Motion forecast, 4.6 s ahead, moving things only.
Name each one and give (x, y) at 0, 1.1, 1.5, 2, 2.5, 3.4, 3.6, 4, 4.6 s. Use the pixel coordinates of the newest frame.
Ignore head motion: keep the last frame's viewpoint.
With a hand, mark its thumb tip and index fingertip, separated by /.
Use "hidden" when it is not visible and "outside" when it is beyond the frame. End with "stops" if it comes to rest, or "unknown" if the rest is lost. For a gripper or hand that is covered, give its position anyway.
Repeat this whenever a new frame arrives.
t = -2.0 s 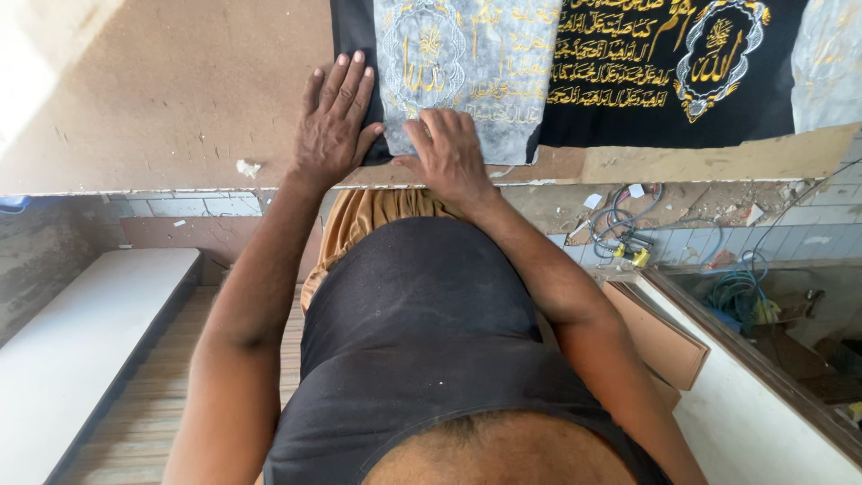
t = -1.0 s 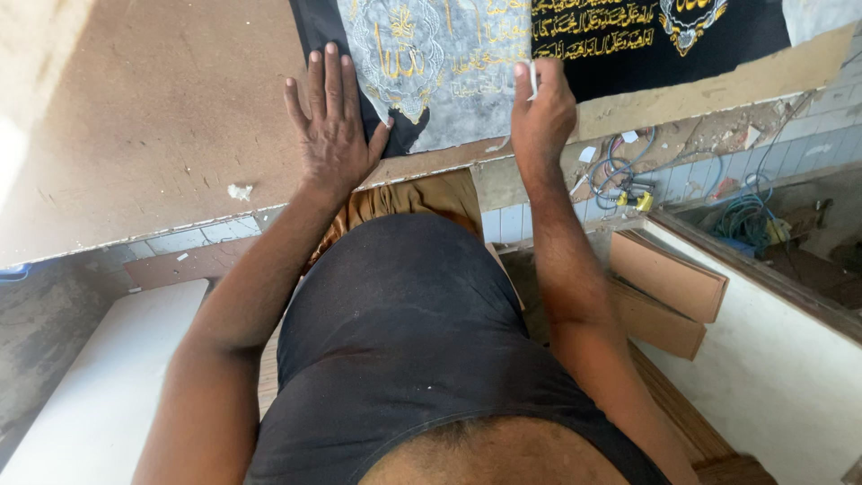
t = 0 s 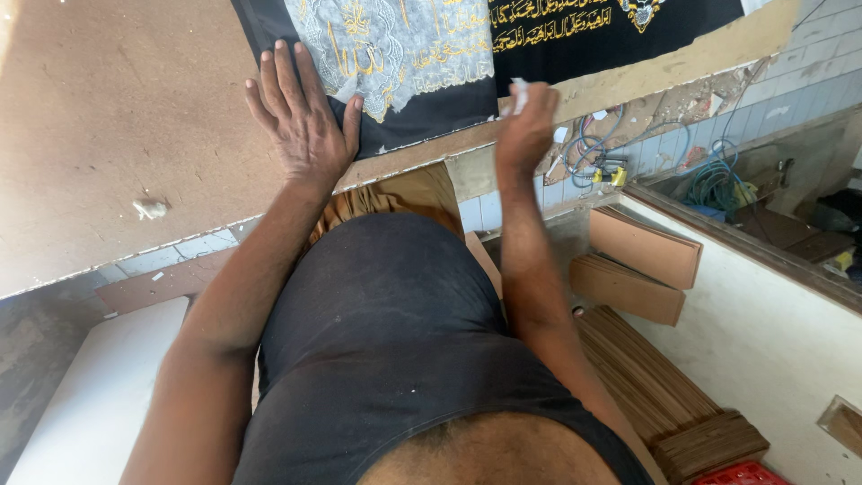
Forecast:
black cloth with gold embroidered calligraphy: (488, 38) outside outside outside outside outside outside outside outside
torn white backing paper: (519, 94) outside (329, 76) outside outside outside outside outside outside
left hand: (358, 96)/(295, 51) (358, 129)/(276, 75) (359, 95)/(268, 57) (366, 105)/(277, 58) (354, 62)/(269, 39) outside stops
right hand: (518, 86)/(527, 88) outside (311, 70)/(309, 43) (303, 34)/outside outside outside outside outside outside

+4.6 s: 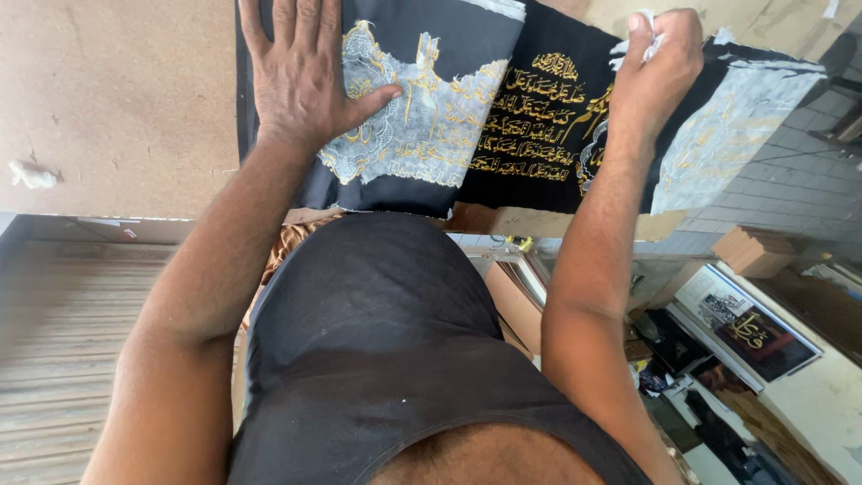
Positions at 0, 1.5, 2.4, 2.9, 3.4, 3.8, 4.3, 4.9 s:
black cloth with gold embroidered calligraphy: (496, 105) (446, 145) (476, 164) (499, 166) (506, 147) (480, 118) (489, 116) (529, 123)
left hand: (403, 87)/outside (251, 188)/(242, 187) (246, 179)/(254, 178) (350, 182)/(338, 146) (513, 209)/(506, 182) (384, 168)/(363, 136) (305, 127)/(258, 102) (332, 122)/(279, 96)
right hand: (632, 5)/(651, 21) outside (320, 207)/(330, 206) (376, 245)/(379, 218) (656, 163)/(660, 148) (633, 148)/(631, 144) (625, 142)/(640, 140) (675, 160)/(701, 151)

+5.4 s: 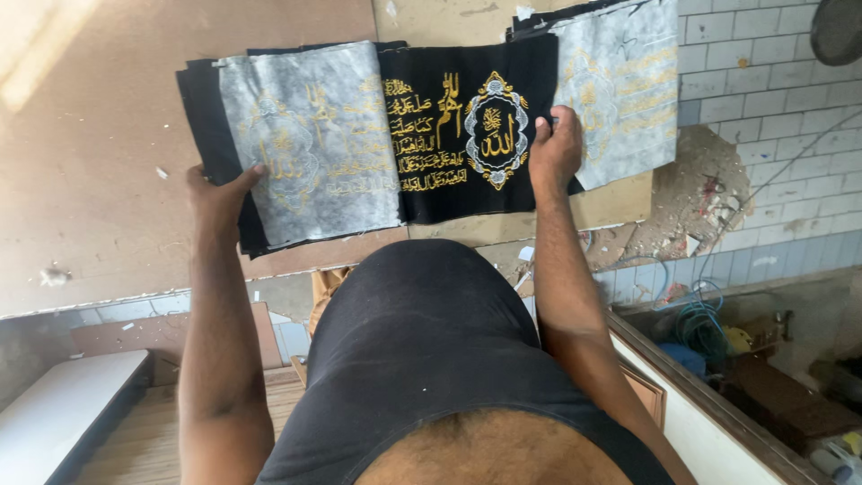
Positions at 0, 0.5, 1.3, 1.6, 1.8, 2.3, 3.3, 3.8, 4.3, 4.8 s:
black cloth with gold embroidered calligraphy: (391, 137) (429, 135) (416, 132) (422, 133) (415, 133) (377, 140) (359, 138) (364, 153) (361, 163) (356, 164)
torn white backing paper: hidden hidden hidden hidden hidden hidden (262, 232) (245, 221) (257, 197) (396, 170)
left hand: (258, 172)/(224, 168) (346, 204)/(355, 171) (322, 152)/(305, 148) (324, 155)/(316, 149) (307, 149)/(303, 143) (242, 166)/(242, 160) (228, 212)/(207, 177) (234, 224)/(210, 184) (241, 219)/(211, 178) (263, 217)/(210, 169)
right hand: (539, 121)/(554, 111) (539, 120)/(553, 109) (539, 119)/(554, 111) (539, 119)/(553, 110) (539, 119)/(553, 111) (534, 121)/(549, 115) (265, 253)/(270, 210) (241, 233)/(253, 219) (251, 205)/(279, 195) (398, 159)/(407, 161)

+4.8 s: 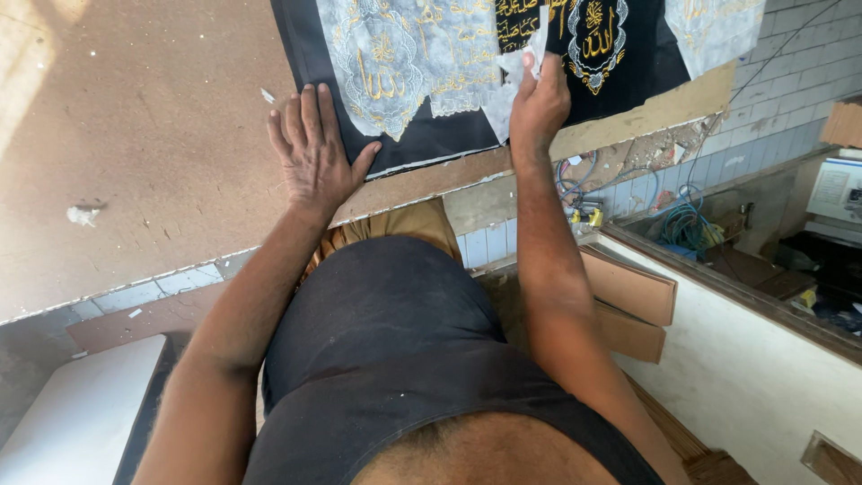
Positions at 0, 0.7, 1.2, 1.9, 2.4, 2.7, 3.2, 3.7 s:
black cloth with gold embroidered calligraphy: (492, 67) (499, 34) (498, 23) (487, 11) (495, 4) (500, 0) (495, 6) (496, 15)
torn white backing paper: (519, 74) (443, 107) outside outside outside outside outside outside
left hand: (378, 144)/(317, 90) (377, 142)/(307, 87) (382, 146)/(309, 85) (385, 149)/(314, 87) (385, 152)/(317, 90) (383, 84)/(310, 57) (414, 40)/outside (414, 33)/outside
right hand: (525, 60)/(532, 62) (438, 90)/(440, 77) outside outside outside outside outside outside

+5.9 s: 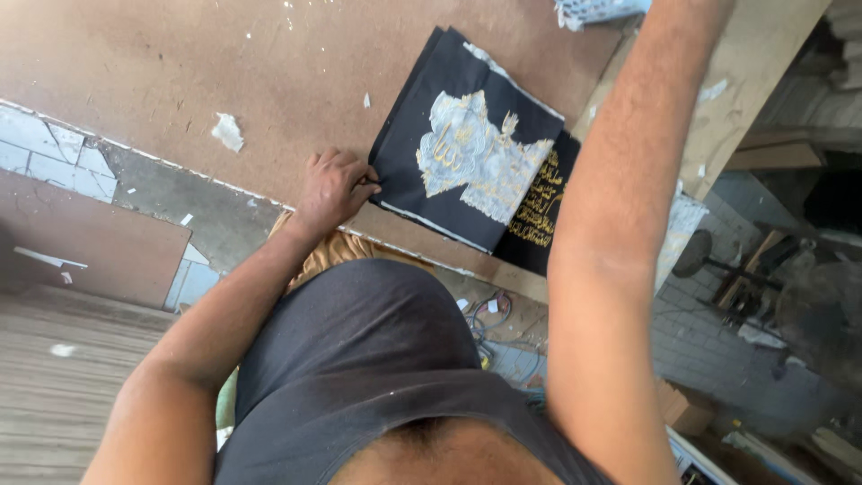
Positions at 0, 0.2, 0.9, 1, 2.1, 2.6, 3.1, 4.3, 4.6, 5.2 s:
black cloth with gold embroidered calligraphy: (528, 182) (506, 195) (522, 196) (517, 200) (535, 196) (551, 205) (525, 197) stops
torn white backing paper: hidden hidden hidden hidden hidden hidden hidden (424, 196) (420, 200) (476, 206)
left hand: (376, 197)/(370, 186) (365, 201)/(367, 195) (355, 200)/(360, 192) (352, 199)/(358, 192) (426, 180)/(408, 151) (513, 242)/(518, 215) (397, 180)/(423, 160) (398, 210)/(411, 163) (395, 203)/(404, 150) (408, 201)/(407, 146)

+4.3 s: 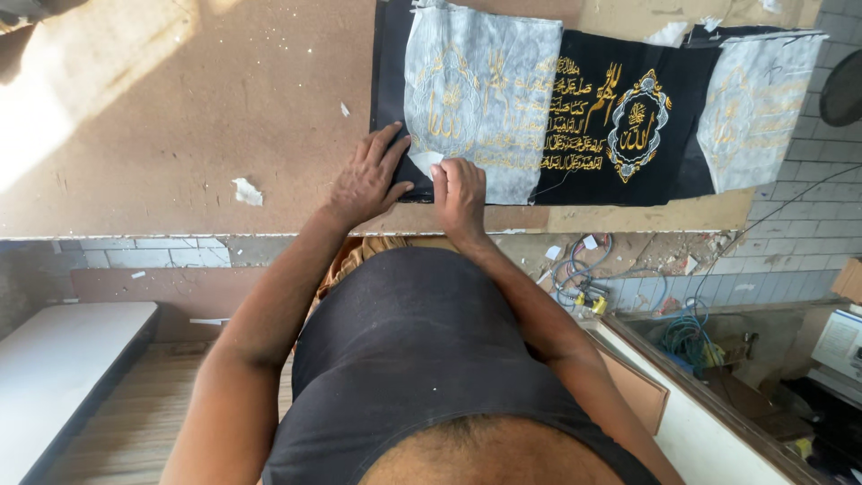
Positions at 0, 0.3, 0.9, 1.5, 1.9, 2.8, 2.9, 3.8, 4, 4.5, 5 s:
black cloth with gold embroidered calligraphy: (550, 119) (548, 114) (548, 112) (546, 113) (551, 109) (551, 111) (550, 110) (544, 97) (551, 97) stops
torn white backing paper: (427, 163) (427, 168) (493, 148) (503, 178) (598, 192) (512, 190) (460, 194) (421, 113) (427, 54) (426, 53) outside
left hand: (412, 185)/(404, 135) (409, 179)/(397, 124) (421, 172)/(399, 118) (437, 160)/(401, 109) (439, 163)/(404, 110) (431, 158)/(400, 106) (426, 155)/(400, 106) (431, 143)/(372, 114) (430, 142)/(372, 113) (447, 77)/(385, 47) (457, 73)/(382, 42)
right hand: (431, 167)/(438, 168) (425, 161)/(438, 161) (472, 161)/(503, 160) (498, 174)/(536, 163) (601, 196)/(615, 200) (484, 185)/(509, 166) (439, 205)/(460, 168) (411, 129)/(408, 108) (421, 49)/(427, 41) (423, 60)/(422, 37) outside

